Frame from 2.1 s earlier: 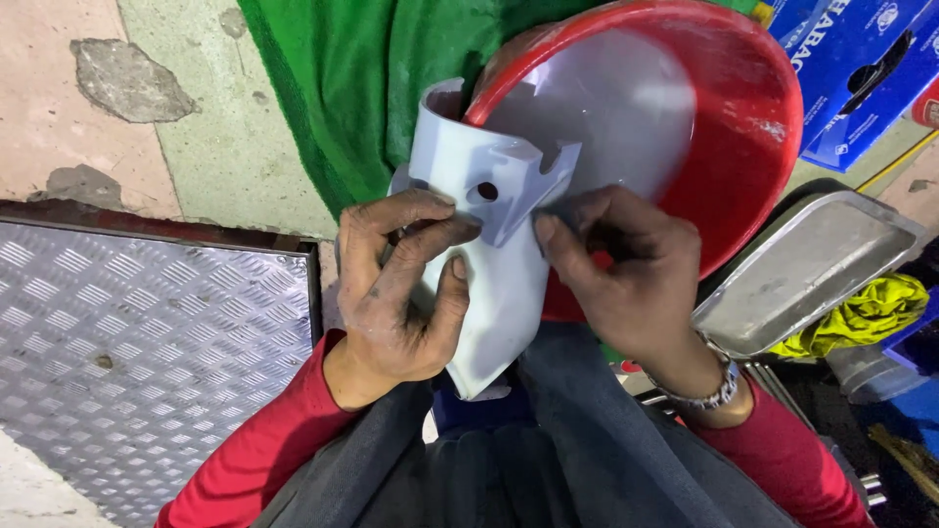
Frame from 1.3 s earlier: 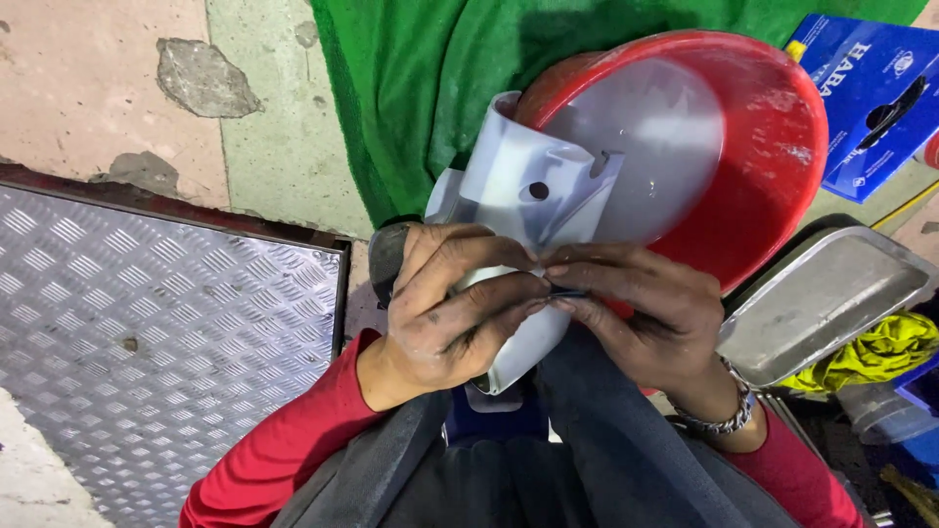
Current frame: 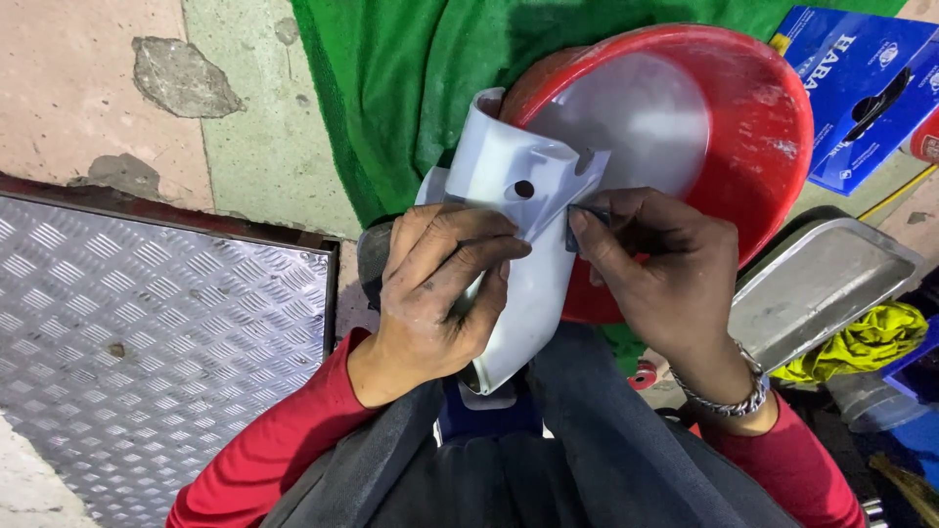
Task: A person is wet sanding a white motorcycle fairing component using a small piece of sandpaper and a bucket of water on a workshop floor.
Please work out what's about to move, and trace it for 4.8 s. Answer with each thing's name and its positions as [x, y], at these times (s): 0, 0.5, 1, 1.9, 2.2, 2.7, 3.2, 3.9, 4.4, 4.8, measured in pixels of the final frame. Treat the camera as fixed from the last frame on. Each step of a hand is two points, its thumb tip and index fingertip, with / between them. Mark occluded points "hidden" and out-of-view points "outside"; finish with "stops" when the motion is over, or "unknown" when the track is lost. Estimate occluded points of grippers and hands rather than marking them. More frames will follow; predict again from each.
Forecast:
small dark sandpaper piece: [590, 217] [590, 218] [594, 215] [591, 216] [600, 216] [534, 253] [540, 268] [549, 284] [536, 275] [539, 270]
left hand: [507, 267]/[524, 250] [505, 267]/[524, 250] [505, 267]/[523, 251] [503, 267]/[521, 251] [505, 268]/[519, 251] [534, 285]/[517, 253] [526, 283]/[522, 260] [531, 296]/[531, 271] [531, 292]/[528, 270] [529, 288]/[523, 271]
right hand: [579, 229]/[585, 212] [584, 219]/[586, 214] [588, 216]/[590, 209] [590, 215]/[592, 212] [602, 200]/[605, 198] [559, 276]/[552, 248] [553, 289]/[549, 258] [564, 307]/[566, 281] [551, 289]/[554, 271] [548, 286]/[552, 266]

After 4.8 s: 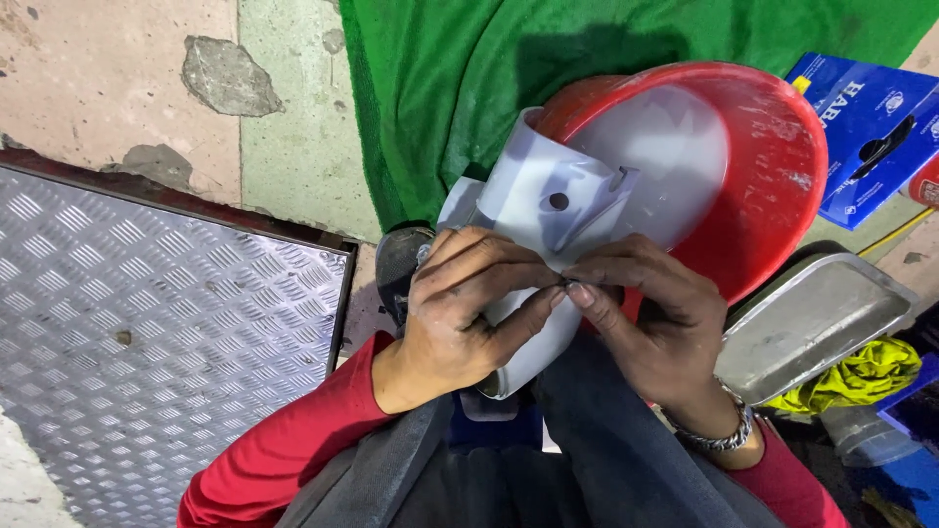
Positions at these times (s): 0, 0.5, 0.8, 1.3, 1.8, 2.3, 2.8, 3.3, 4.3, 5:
small dark sandpaper piece: [563, 280] [622, 238] [625, 236] [636, 239] [631, 242] stops
right hand: [569, 297]/[574, 277] [613, 245]/[617, 226] [617, 238]/[620, 225] [619, 235]/[623, 219] [612, 238]/[623, 216] stops

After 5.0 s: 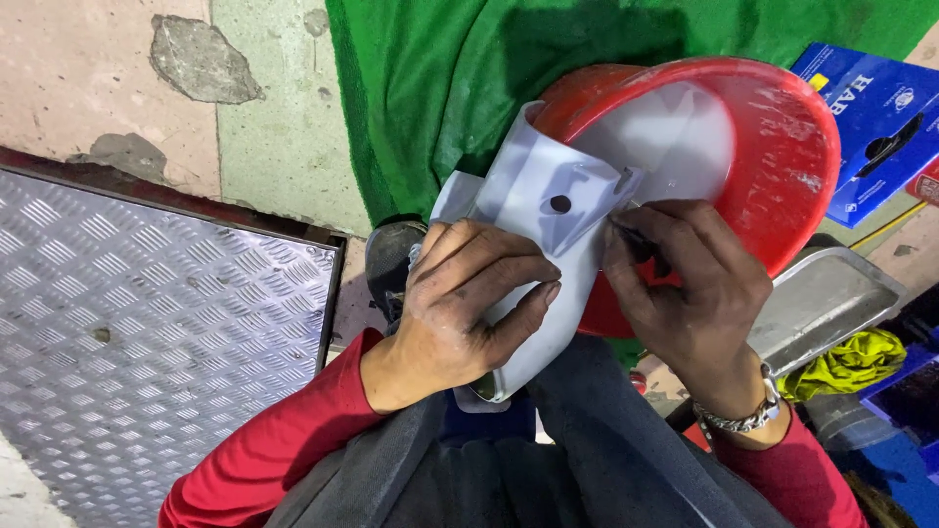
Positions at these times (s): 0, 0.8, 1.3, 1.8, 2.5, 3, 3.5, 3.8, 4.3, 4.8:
small dark sandpaper piece: [631, 238] [649, 231] [712, 214] [673, 202] [618, 196] [571, 234] [603, 218] [603, 210] [621, 200] [587, 223]
left hand: [554, 287]/[553, 270] [553, 288]/[553, 271] [549, 284]/[550, 269] [541, 291]/[541, 278] [535, 289]/[538, 278] [538, 276]/[538, 277] stops
right hand: [616, 236]/[629, 209] [625, 230]/[640, 203] [669, 208]/[679, 191] [654, 201]/[665, 178] [630, 221]/[610, 202] [600, 270]/[568, 239] [612, 242]/[597, 218] [639, 231]/[604, 203] [633, 229]/[619, 199] [621, 251]/[595, 217]

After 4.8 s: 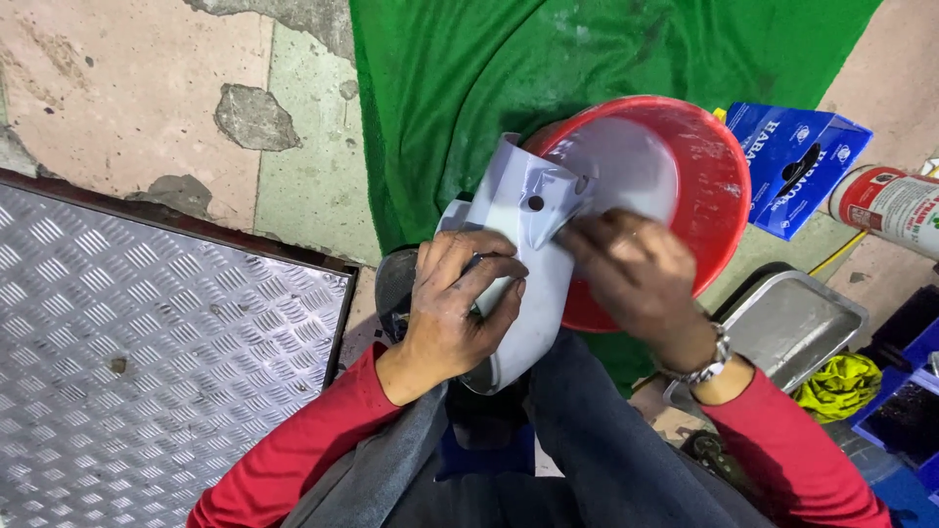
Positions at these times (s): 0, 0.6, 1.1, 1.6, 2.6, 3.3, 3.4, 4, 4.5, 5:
white motorcycle fairing piece: [527, 255] [526, 256] [525, 255] [524, 256] [523, 257] [524, 255] [522, 255] [520, 252] [527, 263] [547, 273]
small dark sandpaper piece: [562, 235] [576, 219] [570, 223] [564, 230] [552, 241] [576, 217] [552, 239] [616, 191] [609, 179] [596, 152]
left hand: [524, 272]/[525, 272] [524, 273]/[525, 272] [523, 270]/[523, 270] [523, 271]/[523, 271] [522, 271]/[522, 272] [520, 271]/[522, 271] [520, 270]/[522, 270] [517, 268]/[518, 268] [527, 279]/[524, 272] [563, 236]/[568, 134]
right hand: [589, 253]/[568, 231] [582, 226]/[572, 225] [593, 235]/[569, 219] [588, 237]/[569, 224] [577, 238]/[564, 231] [581, 218]/[582, 224] [568, 229]/[569, 236] [620, 197]/[611, 194] [594, 186]/[603, 173] [587, 156]/[602, 145]

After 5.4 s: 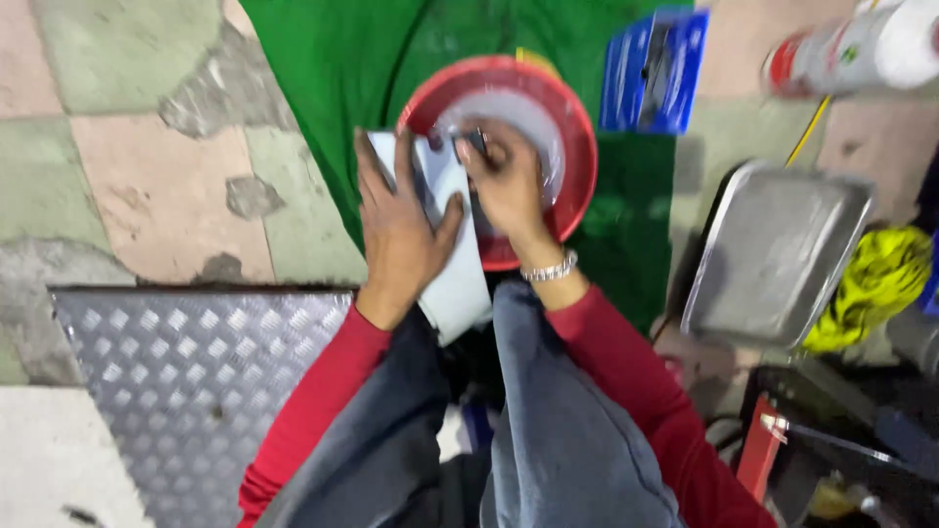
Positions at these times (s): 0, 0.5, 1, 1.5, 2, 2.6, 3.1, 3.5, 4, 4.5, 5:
white motorcycle fairing piece: [445, 232] [437, 232] [425, 232] stops
small dark sandpaper piece: [472, 142] [471, 149] [461, 159] [459, 154] [455, 165] [455, 154] [452, 142] [455, 141] [488, 135] [457, 142] [457, 155]
left hand: [459, 199]/[401, 127] [451, 205]/[397, 141] [444, 206]/[391, 142] [443, 196]/[383, 140] [432, 195]/[334, 151] [422, 186]/[342, 156] [422, 187]/[337, 163] [425, 187]/[341, 161] [426, 189]/[348, 156] stops
right hand: [457, 147]/[464, 123] [454, 151]/[453, 128] [443, 164]/[451, 156] [437, 157]/[446, 157] [437, 158]/[449, 160] [436, 148]/[450, 162] [434, 136]/[451, 154] [437, 135]/[451, 154] [466, 132]/[470, 127] [447, 156]/[454, 156] [445, 166]/[451, 165]

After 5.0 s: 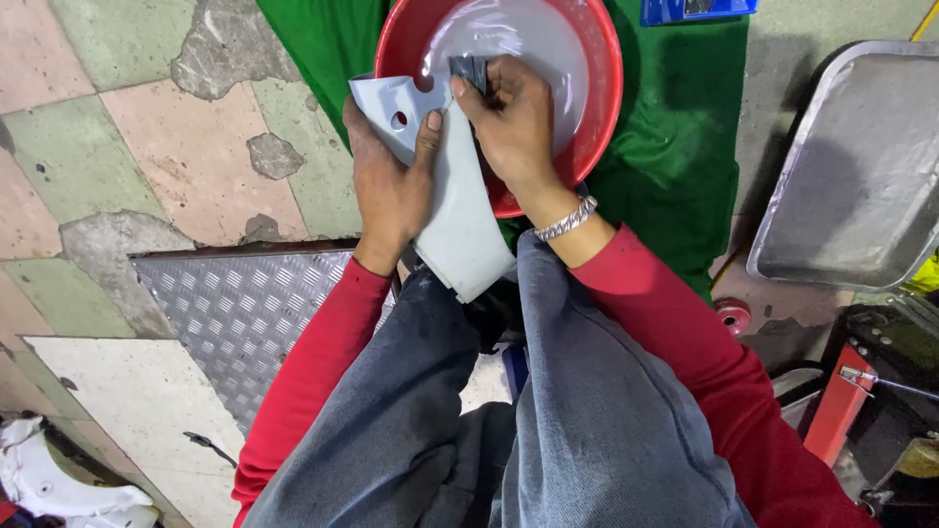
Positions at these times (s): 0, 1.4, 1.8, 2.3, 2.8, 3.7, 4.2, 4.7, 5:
small dark sandpaper piece: [468, 72] [464, 63] [460, 57] [455, 64] [460, 66] [454, 60] [454, 62] [455, 62] [455, 54]
right hand: [456, 88]/[463, 86] [451, 84]/[459, 86] [448, 76]/[457, 79] stops

